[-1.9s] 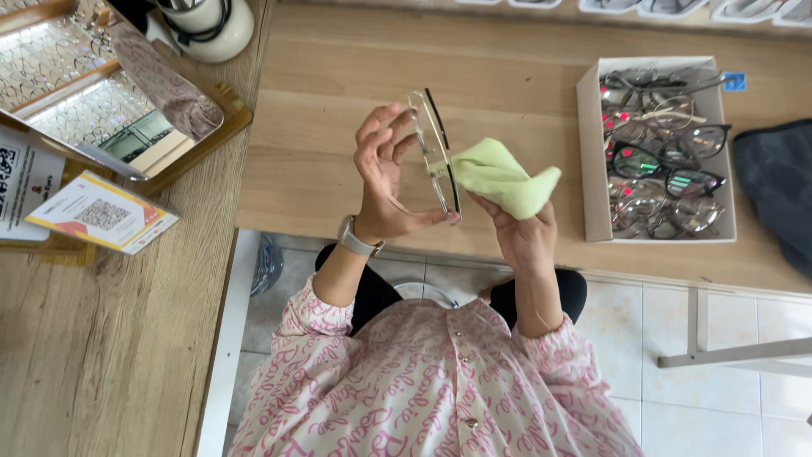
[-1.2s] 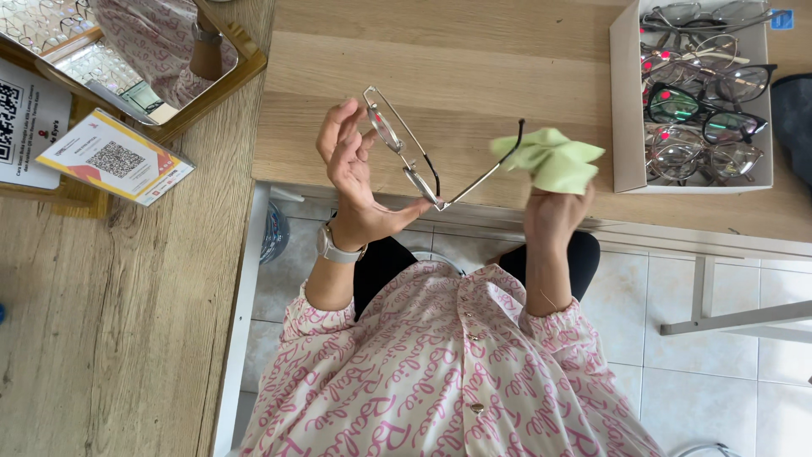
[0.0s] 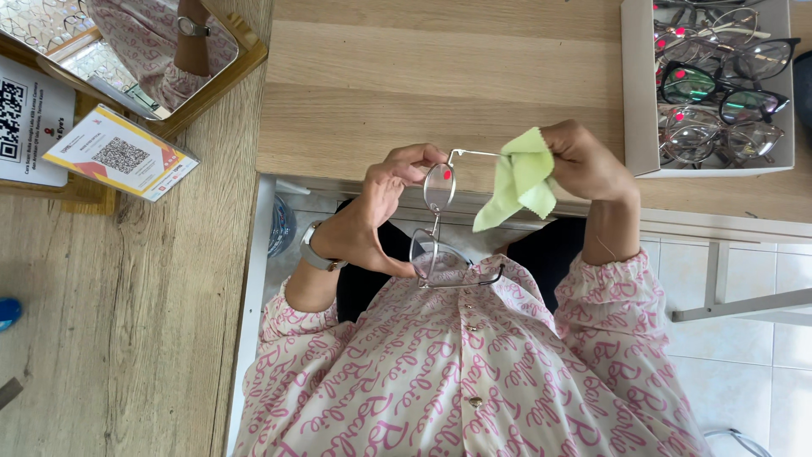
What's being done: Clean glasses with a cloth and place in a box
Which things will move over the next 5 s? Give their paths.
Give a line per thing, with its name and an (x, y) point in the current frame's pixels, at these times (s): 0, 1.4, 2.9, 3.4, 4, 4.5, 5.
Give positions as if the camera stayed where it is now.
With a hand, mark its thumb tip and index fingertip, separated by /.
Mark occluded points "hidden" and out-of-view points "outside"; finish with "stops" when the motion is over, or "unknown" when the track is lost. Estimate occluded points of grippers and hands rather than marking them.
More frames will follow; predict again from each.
light green cleaning cloth: (520, 178) (470, 177) (421, 120) (570, 123) (452, 160) (450, 176) (476, 155)
thin silver metal-frame glasses: (435, 222) (435, 163) (423, 208) (363, 154) (437, 152) (438, 168) (409, 164)
left hand: (428, 283)/(423, 180) (444, 207)/(420, 181) (424, 285)/(426, 186) (339, 211)/(357, 155) (423, 191)/(437, 184) (429, 203)/(435, 218) (403, 181)/(430, 192)
right hand: (521, 164)/(524, 181) (443, 208)/(454, 193) (457, 143)/(456, 134) (603, 169)/(591, 126) (458, 153)/(466, 128) (447, 181)/(478, 178) (495, 164)/(514, 160)

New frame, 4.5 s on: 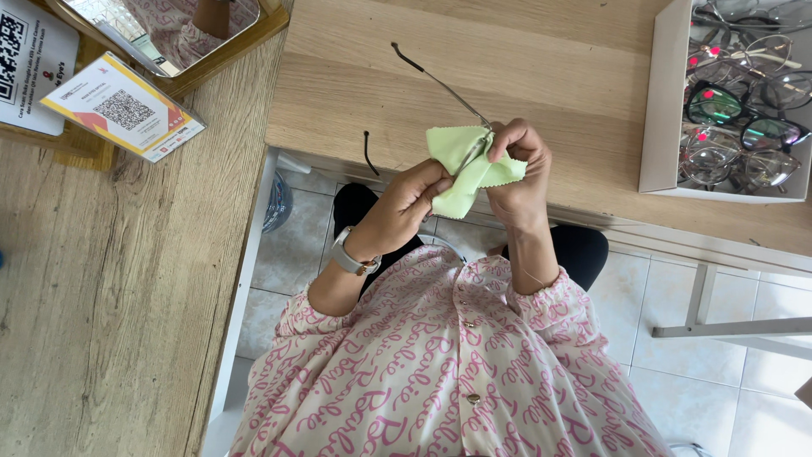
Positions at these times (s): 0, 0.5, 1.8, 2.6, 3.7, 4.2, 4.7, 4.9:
light green cleaning cloth: (469, 165) (496, 147) (461, 203) (481, 159) (657, 207) (633, 194) (543, 152) (546, 156)
thin silver metal-frame glasses: (459, 155) (435, 145) (434, 136) (483, 165) (664, 125) (752, 90) stops
left hand: (445, 190)/(449, 206) (427, 163)/(452, 178) (431, 168)/(447, 159) (477, 203)/(464, 209) (630, 135)/(621, 138) (734, 47)/(741, 28) outside outside
right hand: (466, 170)/(498, 170) (515, 159)/(534, 157) (463, 200)/(483, 203) (532, 151)/(501, 152) (713, 237)/(725, 205) (677, 212)/(681, 181) (580, 163)/(578, 126) (578, 159)/(580, 131)

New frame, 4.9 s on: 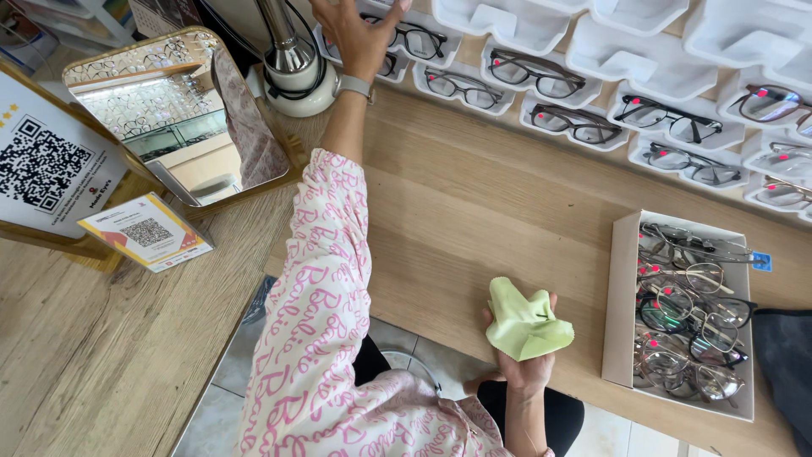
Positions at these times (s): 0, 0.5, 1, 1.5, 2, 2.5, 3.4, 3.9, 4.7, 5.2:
light green cleaning cloth: (525, 322) (523, 310) (461, 282) (495, 324) (453, 333) (499, 323) (427, 305) (458, 299) (410, 341) (428, 383)
translucent pink glasses with dark arms: hidden hidden (429, 282) (422, 331) (429, 375) (417, 373) (408, 327) (409, 316) (399, 302) (397, 311)
left hand: outside outside (450, 346)/(411, 276) (438, 362)/(392, 343) (431, 403)/(422, 374) (410, 424)/(382, 366) (407, 341)/(395, 358) (405, 340)/(402, 343) (417, 335)/(383, 324) (403, 375)/(407, 324)
right hand: (554, 334)/(557, 305) (551, 326)/(535, 297) (451, 297)/(447, 288) (512, 330)/(509, 320) (452, 312)/(447, 328) (522, 332)/(509, 327) (465, 370)/(452, 314) (490, 315)/(499, 287) (411, 342)/(419, 348) (431, 399)/(438, 391)

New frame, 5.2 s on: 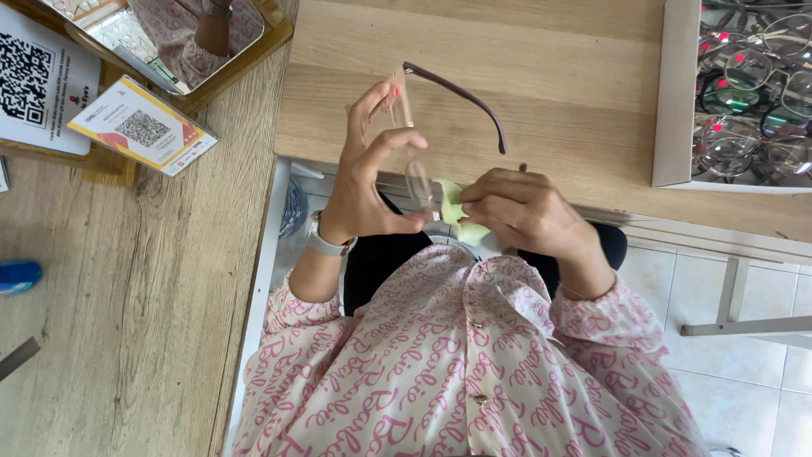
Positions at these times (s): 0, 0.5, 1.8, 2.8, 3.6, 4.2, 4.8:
light green cleaning cloth: (459, 211) (496, 132) (487, 142) (469, 145) (522, 137) (470, 186) (462, 195)
translucent pink glasses with dark arms: (414, 146) (435, 176) (441, 118) (462, 177) (430, 145) (426, 151) (430, 145)
left hand: (433, 212)/(427, 155) (404, 263)/(421, 168) (470, 156)/(444, 146) (465, 195)/(473, 220) (420, 171)/(449, 174) (437, 186)/(467, 172) (437, 189)/(467, 168)
right hand: (465, 224)/(471, 218) (523, 155)/(502, 130) (515, 159)/(487, 143) (479, 163)/(505, 136) (544, 140)/(529, 95) (466, 179)/(477, 140) (457, 182)/(472, 152)

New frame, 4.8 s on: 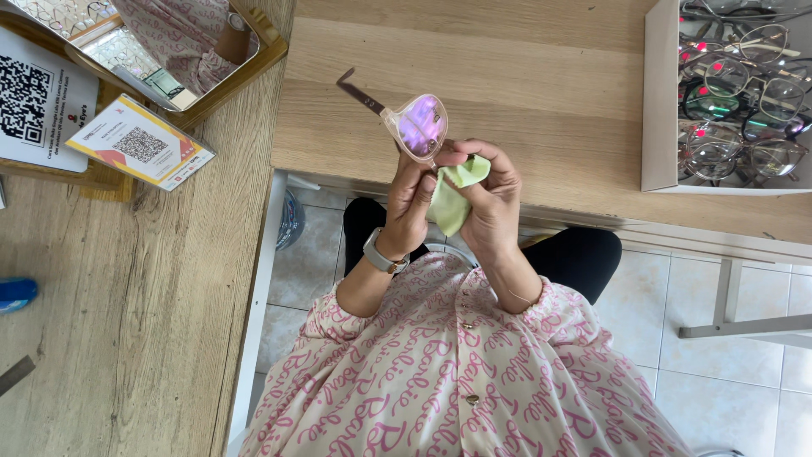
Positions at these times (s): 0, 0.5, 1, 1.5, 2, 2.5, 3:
light green cleaning cloth: (455, 193) (453, 195) (459, 194) (480, 182) (505, 161) (503, 170) (496, 162)
translucent pink glasses with dark arms: (422, 142) (424, 138) (419, 141) (431, 151) (462, 180) (451, 182) (465, 178)
left hand: (430, 186)/(459, 164) (424, 188)/(453, 167) (428, 186)/(455, 165) (433, 197)/(464, 186) (452, 214)/(478, 224) (441, 206)/(471, 218) (454, 213)/(473, 222)
right hand: (450, 180)/(464, 150) (436, 205)/(467, 126) (470, 196)/(487, 161) (506, 169)/(504, 134) (472, 197)/(503, 89) (557, 184)/(516, 136) (491, 162)/(508, 145)

